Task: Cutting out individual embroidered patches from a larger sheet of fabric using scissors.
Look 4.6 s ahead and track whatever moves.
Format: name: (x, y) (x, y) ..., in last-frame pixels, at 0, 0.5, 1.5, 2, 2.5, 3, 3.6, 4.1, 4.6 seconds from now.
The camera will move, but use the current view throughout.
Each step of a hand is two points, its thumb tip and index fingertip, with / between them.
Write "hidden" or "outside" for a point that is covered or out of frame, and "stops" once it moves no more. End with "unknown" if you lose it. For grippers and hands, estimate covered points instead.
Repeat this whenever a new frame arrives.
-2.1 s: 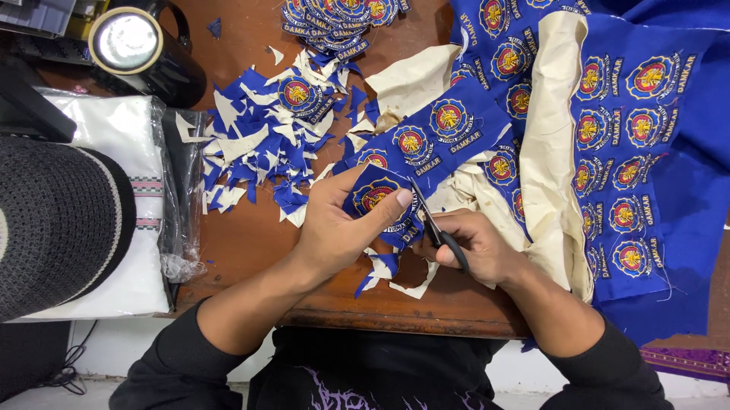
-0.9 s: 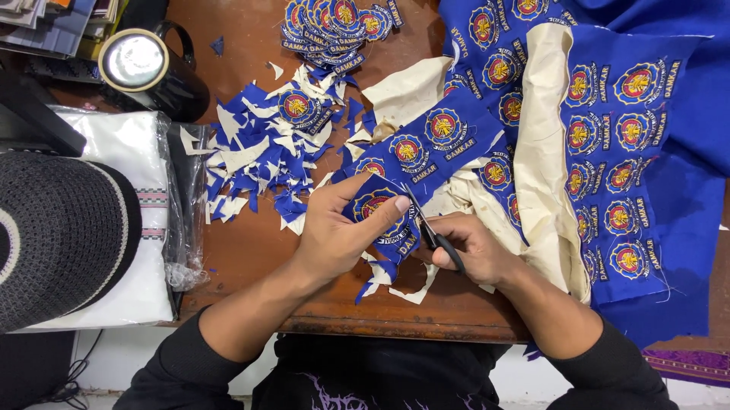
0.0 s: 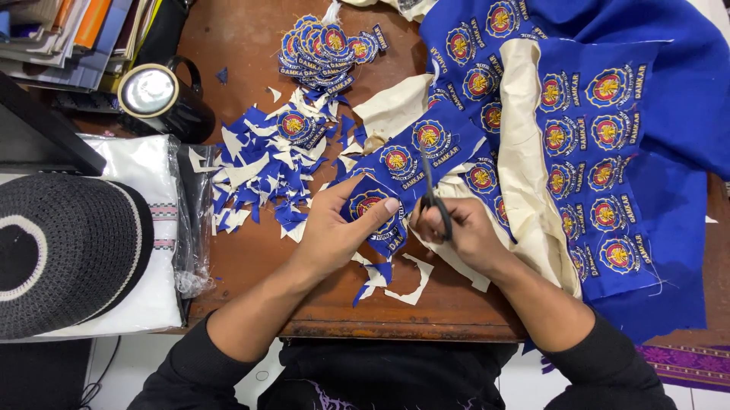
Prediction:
black-handled scissors: (431, 194) (476, 168) (465, 157) (493, 149) (466, 152) (471, 160) (465, 164) (478, 156) (450, 190)
square blue embroidered patch: (372, 211) (394, 200) (404, 209) (413, 182) (416, 185) (417, 179) (424, 194) (394, 160) (383, 150)
left hand: (396, 203)/(398, 192) (406, 205)/(401, 192) (423, 245)/(412, 202) (411, 213)/(400, 212) (409, 216)/(405, 212) (407, 203)/(401, 204) (420, 216)/(420, 209) (400, 182)/(393, 198) (389, 176)/(386, 190)
right hand: (424, 211)/(426, 241) (471, 174)/(422, 188) (424, 198)/(455, 187) (442, 192)/(479, 184) (435, 197)/(465, 185) (437, 197)/(463, 198) (430, 198)/(460, 196) (497, 201)/(445, 174) (469, 183)/(429, 172)

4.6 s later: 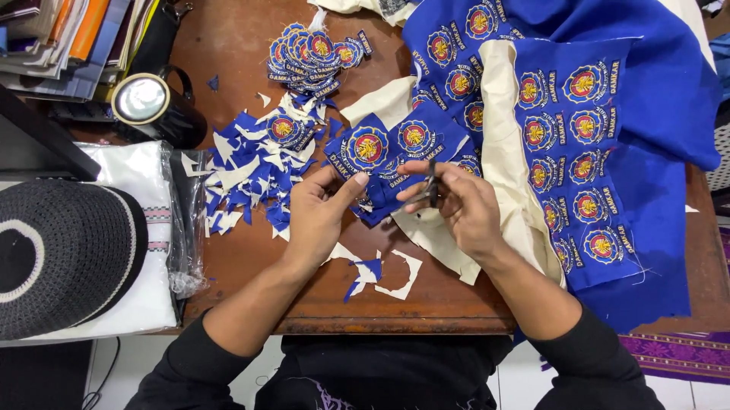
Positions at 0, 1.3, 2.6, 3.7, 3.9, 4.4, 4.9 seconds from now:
black-handled scissors: (431, 184) (410, 197) (391, 237) (393, 223) (392, 220) (414, 221) (415, 219)
square blue embroidered patch: (365, 148) (348, 141) (347, 140) (354, 141) (353, 141) (368, 150) (382, 160)
left hand: (371, 173)/(369, 186) (346, 169)/(347, 168) (338, 171)/(344, 169) (344, 167)/(348, 175) (345, 168)/(349, 175) (354, 173)/(358, 180) (364, 185)/(362, 193)
right hand: (449, 178)/(411, 169) (391, 214)/(394, 221) (387, 264)/(399, 248) (386, 245)/(399, 245) (391, 241)/(411, 246) (406, 240)/(430, 246) (403, 240)/(428, 246)

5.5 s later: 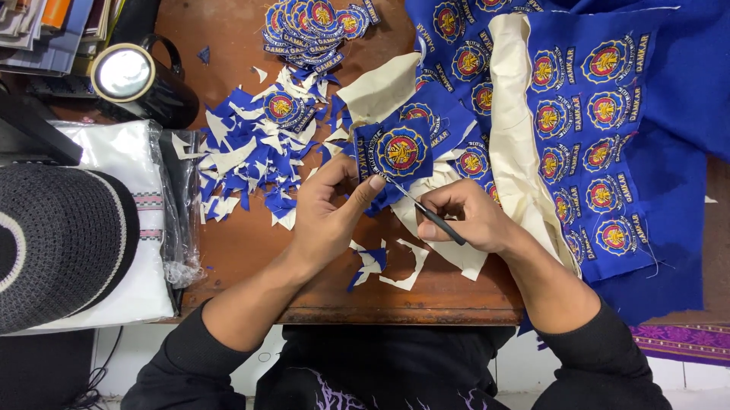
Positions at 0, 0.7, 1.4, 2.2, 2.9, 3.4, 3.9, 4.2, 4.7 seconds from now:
right hand: (412, 231)/(436, 238) (412, 227)/(434, 238) (413, 227)/(441, 235) (409, 229)/(442, 235) (409, 226)/(440, 234) (411, 230)/(439, 236) (410, 231)/(438, 236) (410, 231)/(438, 236) (401, 229)/(421, 239)

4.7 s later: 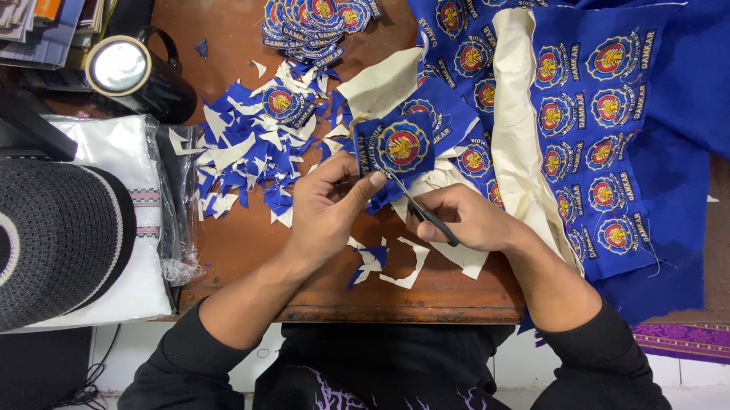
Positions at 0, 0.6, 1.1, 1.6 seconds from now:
black-handled scissors: (417, 206) (456, 149) (451, 169) (450, 175)
square blue embroidered patch: (400, 146) (391, 138) (411, 157) (410, 161)
right hand: (403, 228)/(423, 238) (433, 162)/(431, 179) (426, 177)/(439, 184) (423, 175)/(440, 182)

